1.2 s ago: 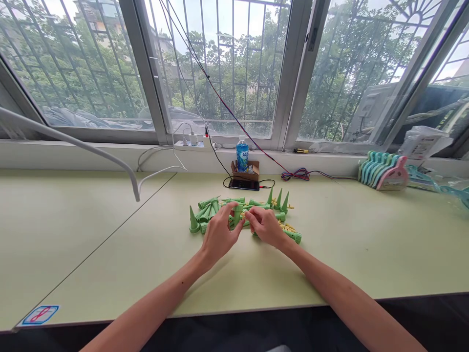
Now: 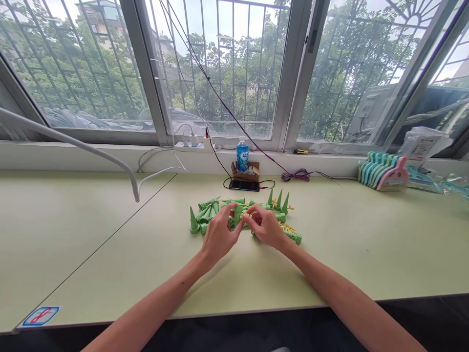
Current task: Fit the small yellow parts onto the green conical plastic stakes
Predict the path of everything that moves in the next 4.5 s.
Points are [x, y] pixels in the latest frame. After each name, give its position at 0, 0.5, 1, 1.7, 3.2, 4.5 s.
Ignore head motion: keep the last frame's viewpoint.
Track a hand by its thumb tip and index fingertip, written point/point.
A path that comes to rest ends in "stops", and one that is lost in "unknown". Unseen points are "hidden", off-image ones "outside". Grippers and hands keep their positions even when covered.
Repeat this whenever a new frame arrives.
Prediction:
green conical plastic stake: [237, 214] [238, 216] [237, 215] [238, 216] [239, 217] [243, 222]
right hand: [244, 217]/[247, 219] [246, 216]/[250, 224] [244, 217]/[247, 218] [247, 217]/[249, 223] [247, 214]/[254, 226] [251, 205]/[255, 222]

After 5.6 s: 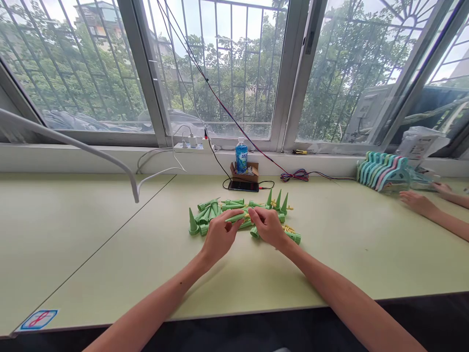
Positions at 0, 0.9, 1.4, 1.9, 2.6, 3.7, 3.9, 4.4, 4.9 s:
green conical plastic stake: [236, 218] [239, 215] [245, 216] [262, 207] [288, 202] [288, 212] stops
left hand: [244, 219]/[245, 214] [245, 220]/[245, 213] [244, 223]/[242, 227] [246, 224]/[246, 223] [247, 224]/[246, 232] [247, 227]/[247, 232] [249, 228]/[247, 227] [252, 228]/[250, 224] [249, 225]/[250, 222]
right hand: [250, 209]/[257, 225] [250, 209]/[259, 223] [245, 216]/[245, 216] [258, 205]/[262, 211] [286, 192]/[290, 198] [289, 201]/[293, 205] [288, 200]/[292, 205] [291, 187]/[294, 196] [264, 207]/[268, 214]

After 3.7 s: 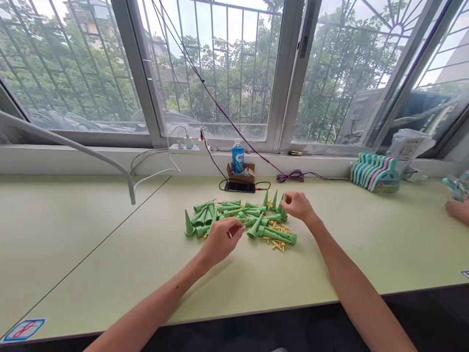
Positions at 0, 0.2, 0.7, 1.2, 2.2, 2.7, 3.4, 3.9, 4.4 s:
left hand: [243, 229]/[244, 234] [245, 230]/[244, 228] [248, 229]/[246, 226] [245, 227]/[247, 224] [249, 236]/[251, 233] [242, 219]/[239, 223] stops
right hand: [285, 202]/[289, 206] [284, 201]/[288, 206] [287, 188]/[290, 197] [260, 208]/[265, 215] [263, 209]/[264, 215] [251, 222]/[251, 222] [250, 240]/[243, 235] [243, 237]/[240, 232] [243, 220]/[243, 217]

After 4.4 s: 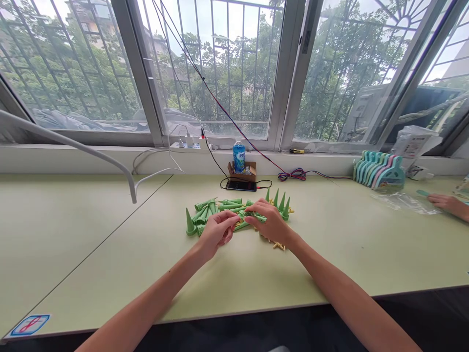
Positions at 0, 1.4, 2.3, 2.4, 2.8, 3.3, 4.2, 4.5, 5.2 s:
green conical plastic stake: [256, 218] [248, 221] [239, 221] [239, 222] [238, 226] stops
left hand: [242, 217]/[239, 221] [249, 227]/[245, 226] [243, 214]/[238, 217] [243, 214]/[238, 216] [243, 216]/[235, 218] [241, 213]/[233, 205] [240, 214]/[232, 209] stops
right hand: [245, 219]/[244, 215] [245, 217]/[242, 218] [251, 215]/[250, 213] [250, 217]/[249, 214] [248, 223]/[247, 208] [254, 227]/[251, 218] [257, 227]/[252, 219] [257, 226]/[250, 220] [257, 222]/[261, 226]

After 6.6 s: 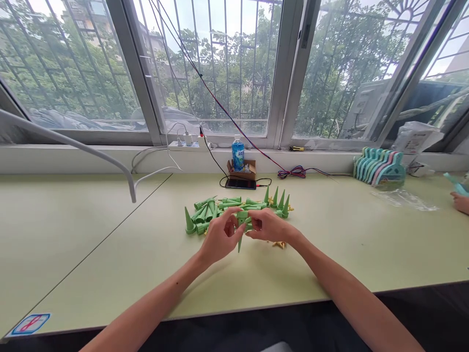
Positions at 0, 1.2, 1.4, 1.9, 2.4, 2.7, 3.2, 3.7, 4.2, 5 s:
right hand: [251, 233]/[257, 229] [255, 230]/[246, 225] [253, 230]/[253, 228] [255, 226]/[260, 228] [264, 235]/[267, 234] [266, 234]/[267, 235] [267, 236]/[267, 238] [268, 235]/[268, 236] [267, 236]/[267, 238] [257, 227]/[260, 232]

